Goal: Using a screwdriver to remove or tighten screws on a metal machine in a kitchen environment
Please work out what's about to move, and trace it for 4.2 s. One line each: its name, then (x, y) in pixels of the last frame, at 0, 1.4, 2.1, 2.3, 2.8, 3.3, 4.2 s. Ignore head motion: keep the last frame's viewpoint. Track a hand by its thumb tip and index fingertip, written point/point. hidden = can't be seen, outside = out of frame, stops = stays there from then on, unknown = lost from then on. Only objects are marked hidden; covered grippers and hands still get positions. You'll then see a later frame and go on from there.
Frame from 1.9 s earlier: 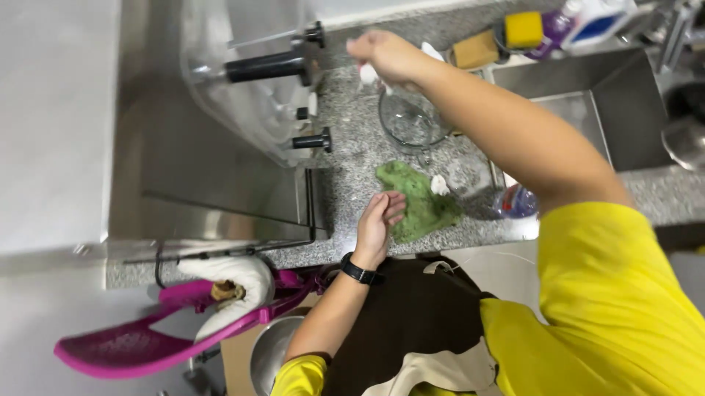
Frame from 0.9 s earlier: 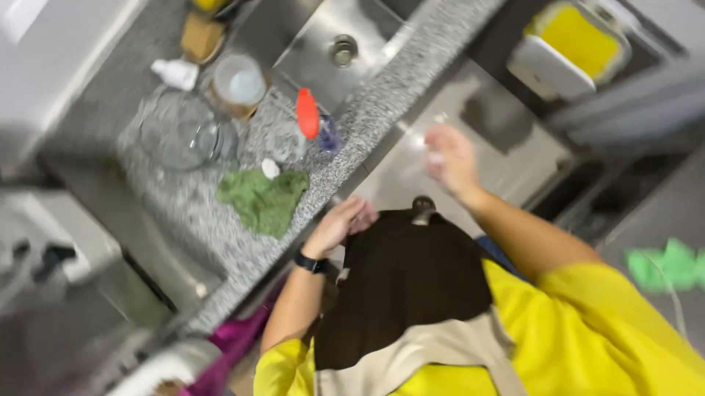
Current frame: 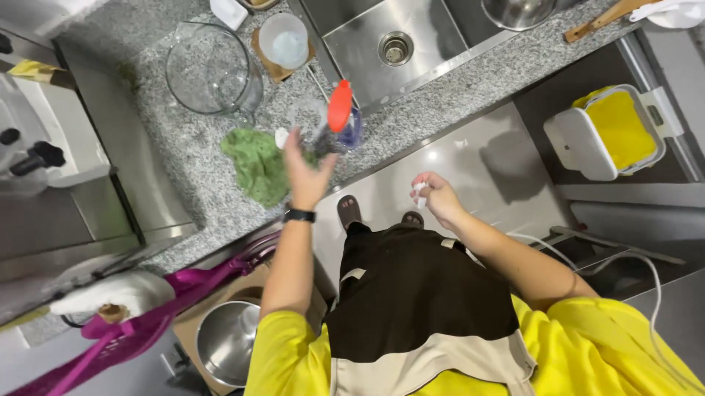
purple spray bottle with orange trigger: (343, 121) (178, 177) stops
clear plastic lid: (307, 117) (307, 117) (297, 103) hidden hidden hidden hidden
left hand: (334, 155)/(296, 130) (226, 204)/(210, 209) (238, 201)/(235, 203) (243, 200)/(242, 201) (251, 204)/(247, 203) (257, 204)/(253, 204) (262, 201)/(262, 203)
right hand: (419, 193)/(413, 183) (275, 143)/(269, 141) (276, 102)/(279, 98) (277, 100)/(282, 102) (284, 99)/(288, 102) (322, 146)/(322, 145) (368, 103)/(362, 103)

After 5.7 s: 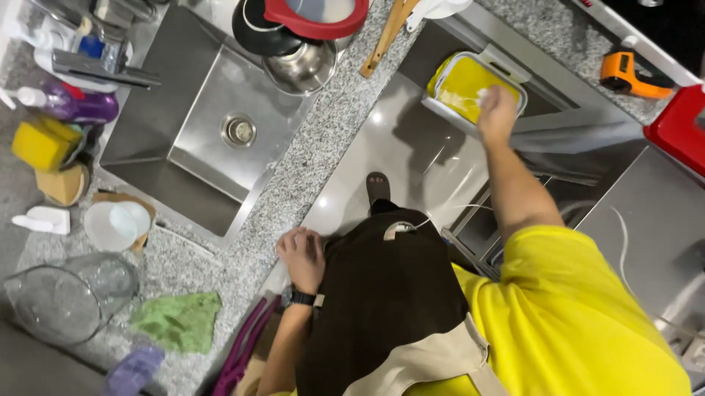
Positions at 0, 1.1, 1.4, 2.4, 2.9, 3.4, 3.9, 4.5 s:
left hand: (316, 239)/(312, 237) outside outside outside outside outside outside outside
right hand: (492, 93)/(493, 92) (165, 305)/(183, 301) (145, 379)/(172, 372) outside outside outside outside outside

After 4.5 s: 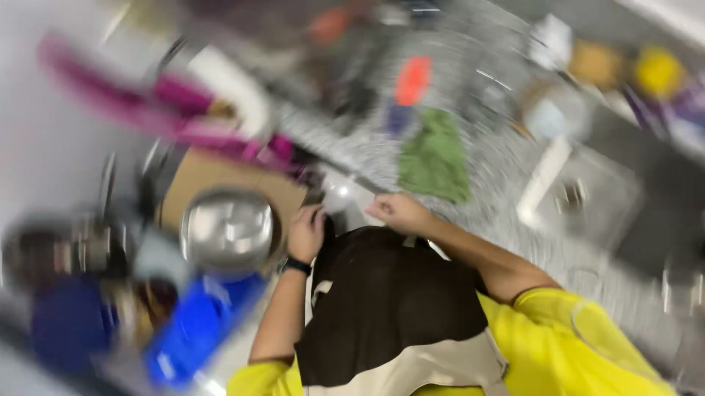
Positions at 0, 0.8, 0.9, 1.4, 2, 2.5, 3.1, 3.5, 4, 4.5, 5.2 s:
black and orange screwdriver: hidden outside outside outside outside (218, 123) (137, 16) (141, 30) (128, 45) (129, 45) (110, 47)
left hand: (323, 213)/(324, 207) (241, 391)/(243, 380) outside outside outside (242, 209)/(228, 245) (76, 89)/(90, 87) (95, 75)/(96, 74) (87, 92)/(94, 76) (22, 44)/(48, 58) (129, 51)/(8, 27)
right hand: (371, 208)/(378, 212) (421, 248)/(425, 255) (398, 258)/(405, 263) (279, 321)/(286, 329) (299, 286)/(294, 290) (221, 61)/(191, 50) outside outside outside outside outside

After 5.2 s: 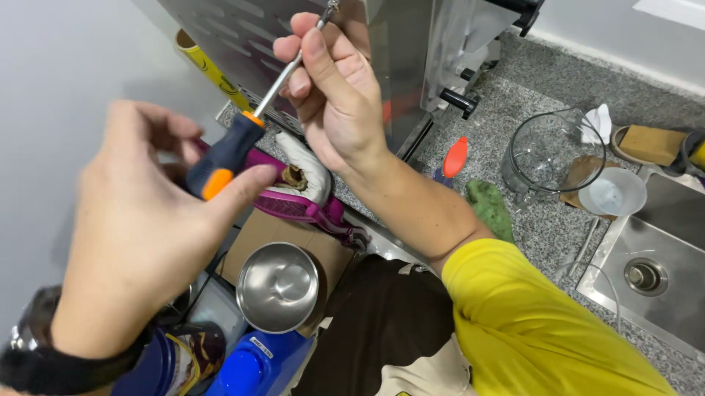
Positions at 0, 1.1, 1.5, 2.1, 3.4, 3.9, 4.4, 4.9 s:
black and orange screwdriver: (245, 130) (251, 123) (253, 128) (249, 126) (247, 118) (245, 119) (267, 138) (250, 124)
left hand: (263, 169)/(196, 139) (262, 154)/(208, 155) (230, 105)/(250, 186) (252, 116)/(259, 160) (256, 131)/(230, 131) (252, 132)/(221, 126) (261, 138)/(277, 154) (252, 132)/(233, 160)
right hand: (311, 40)/(300, 26) (333, 25)/(306, 21) (329, 24)/(307, 21) (328, 21)/(311, 33) (325, 17)/outside (324, 19)/outside (327, 20)/outside (329, 21)/outside

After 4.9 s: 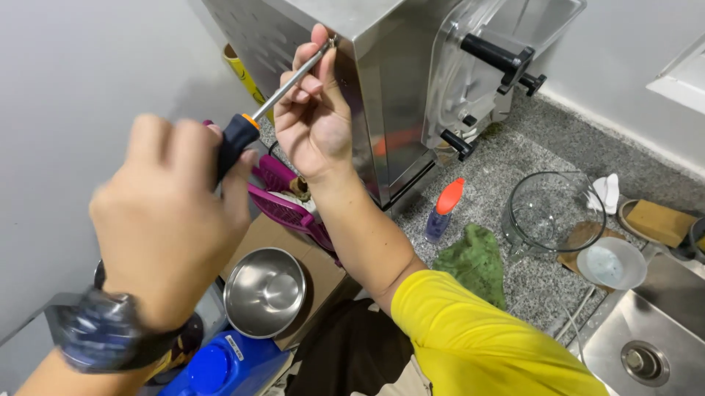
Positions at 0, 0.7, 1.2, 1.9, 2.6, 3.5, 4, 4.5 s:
black and orange screwdriver: (241, 132) (257, 135) (258, 139) (254, 129) (251, 133) (246, 126) (237, 114) (252, 127)
left hand: (234, 139)/(213, 158) (257, 153)/(217, 163) (258, 176)/(227, 150) (240, 154)/(215, 162) (225, 131)/(239, 171) (216, 127)/(217, 158) (215, 121)/(205, 138) (233, 152)/(219, 157)
right hand: (332, 60)/(317, 33) (334, 58)/(317, 32) (335, 49)/(322, 28) (338, 49)/(323, 28) (337, 50)/(322, 27) (341, 47)/(328, 37) (342, 42)/(328, 38) (344, 47)/(331, 52)

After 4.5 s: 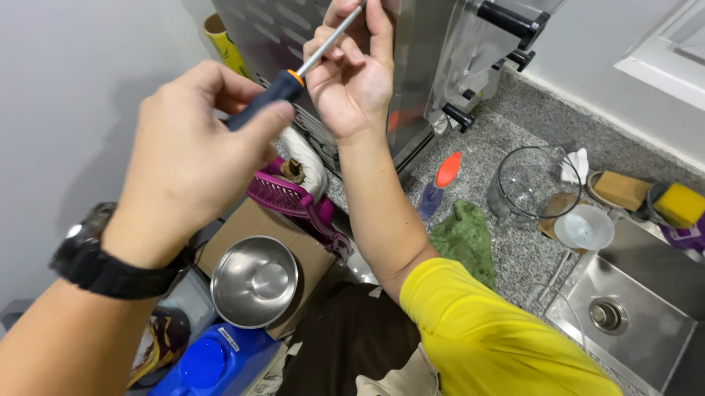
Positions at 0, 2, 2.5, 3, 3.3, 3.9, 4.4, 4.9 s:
stained green cloth: (464, 241) (464, 241) (464, 241) (464, 241) (464, 241) (464, 241) (478, 243) (519, 258)
black and orange screwdriver: (286, 87) (223, 219) (207, 244) (198, 93) (224, 153) (305, 254) (358, 267) (350, 275)
left hand: (277, 109)/(260, 116) (202, 228)/(227, 230) (192, 250)/(220, 250) (220, 111)/(210, 109) (246, 161)/(236, 165) (314, 260)/(306, 263) (364, 274)/(357, 274) (358, 280)/(350, 283)

